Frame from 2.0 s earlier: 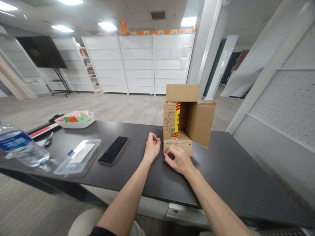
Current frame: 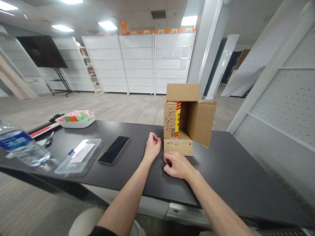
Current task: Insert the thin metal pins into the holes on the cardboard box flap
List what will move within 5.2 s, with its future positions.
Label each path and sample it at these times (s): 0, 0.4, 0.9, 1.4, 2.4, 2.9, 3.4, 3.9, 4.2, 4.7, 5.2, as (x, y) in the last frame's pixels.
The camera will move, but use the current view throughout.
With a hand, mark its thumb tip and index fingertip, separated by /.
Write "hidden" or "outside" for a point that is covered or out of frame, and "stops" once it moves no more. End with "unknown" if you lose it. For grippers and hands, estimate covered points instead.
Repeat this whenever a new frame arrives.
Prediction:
thin metal pin: hidden (166, 159) (168, 150) (168, 148) (169, 146) (170, 144) stops
right hand: (169, 165)/(167, 166) (168, 162)/(167, 164) (171, 149)/(167, 142) (171, 149)/(167, 143) (172, 147)/(169, 145) (173, 147)/(170, 143) (172, 145)/(170, 142) (173, 144)/(170, 142) (173, 144)/(170, 142) (173, 145)/(171, 144) (173, 145)/(172, 145)

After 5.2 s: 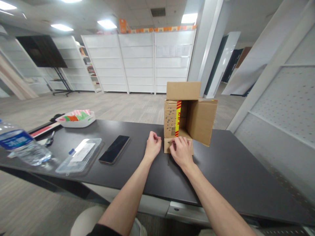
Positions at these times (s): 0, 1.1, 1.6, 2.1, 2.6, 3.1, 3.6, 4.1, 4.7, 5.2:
right hand: (174, 144)/(172, 144) (179, 148)/(178, 148) (178, 155)/(177, 156) (178, 165)/(176, 166) (178, 167)/(177, 167) (178, 167)/(172, 162) (176, 165)/(172, 164) stops

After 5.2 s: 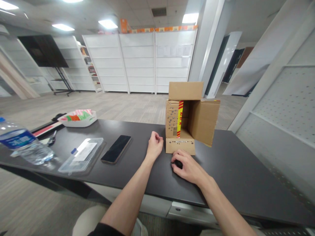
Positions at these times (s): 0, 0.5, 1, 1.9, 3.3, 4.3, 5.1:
thin metal pin: (172, 162) (172, 162) (173, 156) (173, 145) (173, 144) stops
right hand: (176, 165)/(173, 165) (176, 165)/(172, 165) (176, 157)/(173, 158) (176, 147)/(171, 140) (176, 148)/(172, 146) (177, 143)/(174, 141) (177, 144)/(175, 143)

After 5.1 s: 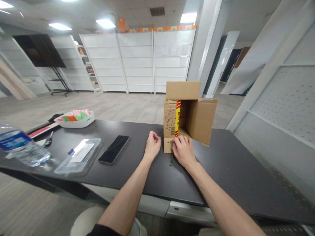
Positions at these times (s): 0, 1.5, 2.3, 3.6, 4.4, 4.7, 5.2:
right hand: (175, 144)/(173, 143) (184, 151)/(182, 152) (180, 163)/(178, 165) (178, 165)/(172, 159) (173, 165)/(170, 160) (173, 164)/(170, 161) (170, 168)/(170, 163)

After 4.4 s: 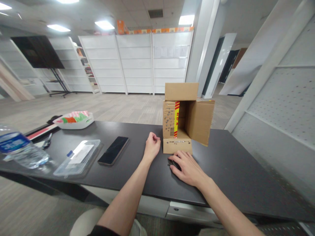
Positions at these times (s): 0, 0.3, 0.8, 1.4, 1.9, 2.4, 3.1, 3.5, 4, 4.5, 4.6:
thin metal pin: hidden hidden hidden hidden hidden (170, 161) (172, 149) (170, 143) (168, 145) stops
right hand: (172, 166)/(169, 161) (173, 164)/(170, 161) (170, 169)/(170, 164) (171, 166)/(169, 161) (171, 166)/(168, 162) (172, 165)/(168, 161) (174, 152)/(170, 148) (173, 145)/(168, 139) (171, 148)/(165, 140) (171, 149)/(165, 144) (171, 150)/(165, 144)

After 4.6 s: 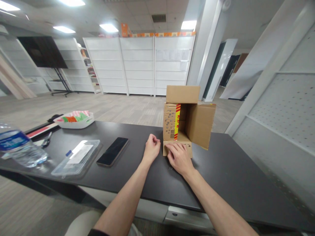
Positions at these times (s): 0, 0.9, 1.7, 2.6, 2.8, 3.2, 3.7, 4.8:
thin metal pin: (168, 149) (168, 149) (172, 146) (173, 143) stops
right hand: (171, 152)/(165, 146) (171, 152)/(165, 147) (174, 149)/(171, 146) (176, 146)/(172, 143) stops

